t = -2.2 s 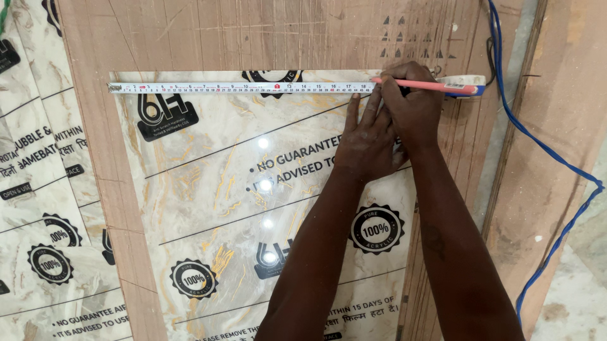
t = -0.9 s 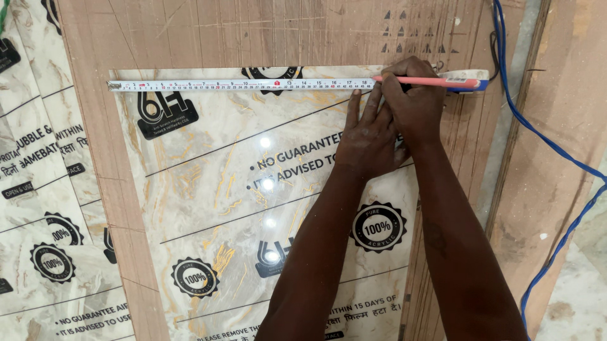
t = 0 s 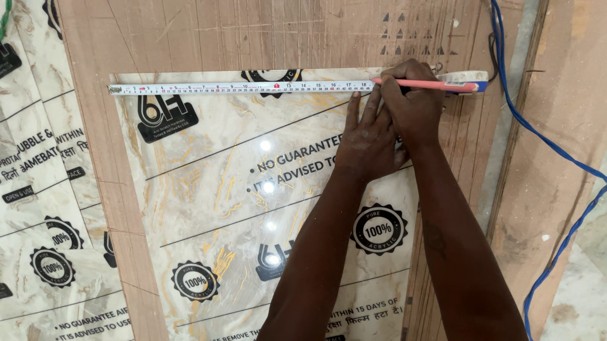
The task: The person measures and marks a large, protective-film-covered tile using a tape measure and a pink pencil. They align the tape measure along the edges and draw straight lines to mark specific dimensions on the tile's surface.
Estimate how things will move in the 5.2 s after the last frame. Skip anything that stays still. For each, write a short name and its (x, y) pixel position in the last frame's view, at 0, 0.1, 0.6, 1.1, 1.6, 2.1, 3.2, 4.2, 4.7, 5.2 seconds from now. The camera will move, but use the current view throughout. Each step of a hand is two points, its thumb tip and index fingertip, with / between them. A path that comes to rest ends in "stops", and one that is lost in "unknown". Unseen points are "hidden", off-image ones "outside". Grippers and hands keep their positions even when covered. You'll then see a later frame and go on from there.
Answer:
pink pencil: (426, 84) (426, 83) (427, 85) (424, 83) (432, 81) (428, 79) (430, 76) (429, 71) (434, 98) (439, 93)
blue tape measure: (466, 83) (465, 83) (465, 84) (465, 82) (467, 82) (469, 81) (468, 82) (467, 77) (454, 89) (452, 88)
left hand: (411, 142)/(406, 101) (411, 143)/(406, 101) (411, 144)/(406, 101) (412, 143)/(406, 101) (412, 142)/(407, 100) (413, 142)/(406, 98) (411, 139)/(407, 100) (412, 137)/(407, 94) (404, 134)/(401, 91) (396, 115)/(398, 92)
right hand: (388, 77)/(389, 81) (387, 76)/(390, 81) (390, 77)/(391, 83) (387, 77)/(389, 81) (392, 75)/(393, 82) (390, 73)/(391, 78) (389, 77)/(391, 78) (391, 72)/(394, 72) (422, 86)/(431, 73) (429, 88)/(451, 62)

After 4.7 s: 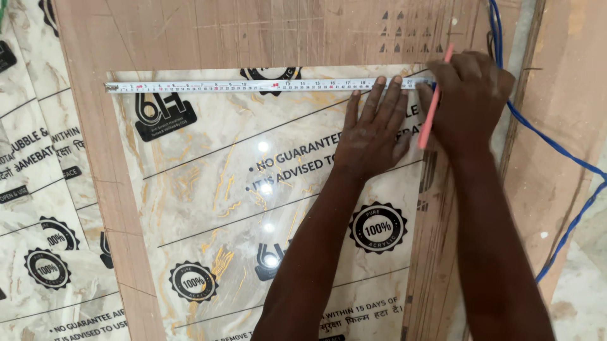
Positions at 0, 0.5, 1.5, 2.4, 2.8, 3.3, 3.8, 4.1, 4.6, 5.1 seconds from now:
pink pencil: (435, 98) (440, 92) (553, 151) outside outside outside (589, 290) (553, 242) (581, 181) (457, 156)
blue tape measure: (455, 85) (453, 85) hidden outside stops
left hand: (406, 134)/(402, 91) (398, 114)/(399, 91) (396, 129)/(390, 92) (383, 125)/(377, 89) (385, 122)/(380, 83) (381, 102)/(377, 58) (381, 96)/(376, 49) (381, 93)/(377, 48) (378, 92)/(373, 47) (373, 91)/(370, 45)
right hand: (423, 86)/(431, 73) (430, 88)/(450, 62) (552, 142)/(572, 127) outside outside outside (555, 266)/outside (544, 225)/(584, 233) (559, 172)/(574, 163) (462, 150)/(490, 137)

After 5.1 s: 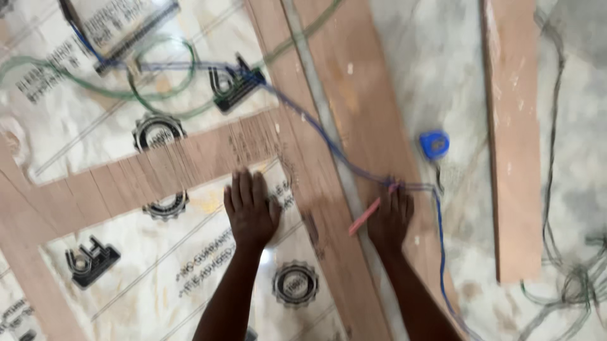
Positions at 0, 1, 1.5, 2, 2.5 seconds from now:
pink pencil: (374, 208) outside (487, 7) (441, 267) (424, 100)
green circular saw: hidden hidden outside (413, 58) (407, 71)
green power cord: (171, 112) (169, 152) (161, 101) (205, 149) (195, 155)
left hand: (273, 192)/(254, 167) (278, 173)/(255, 151) (266, 164)/(243, 142) (271, 170)/(248, 150) (267, 180)/(241, 162)
right hand: (375, 203)/(385, 185) outside (437, 8)/(426, 13) (413, 233)/(405, 234) (413, 93)/(418, 91)

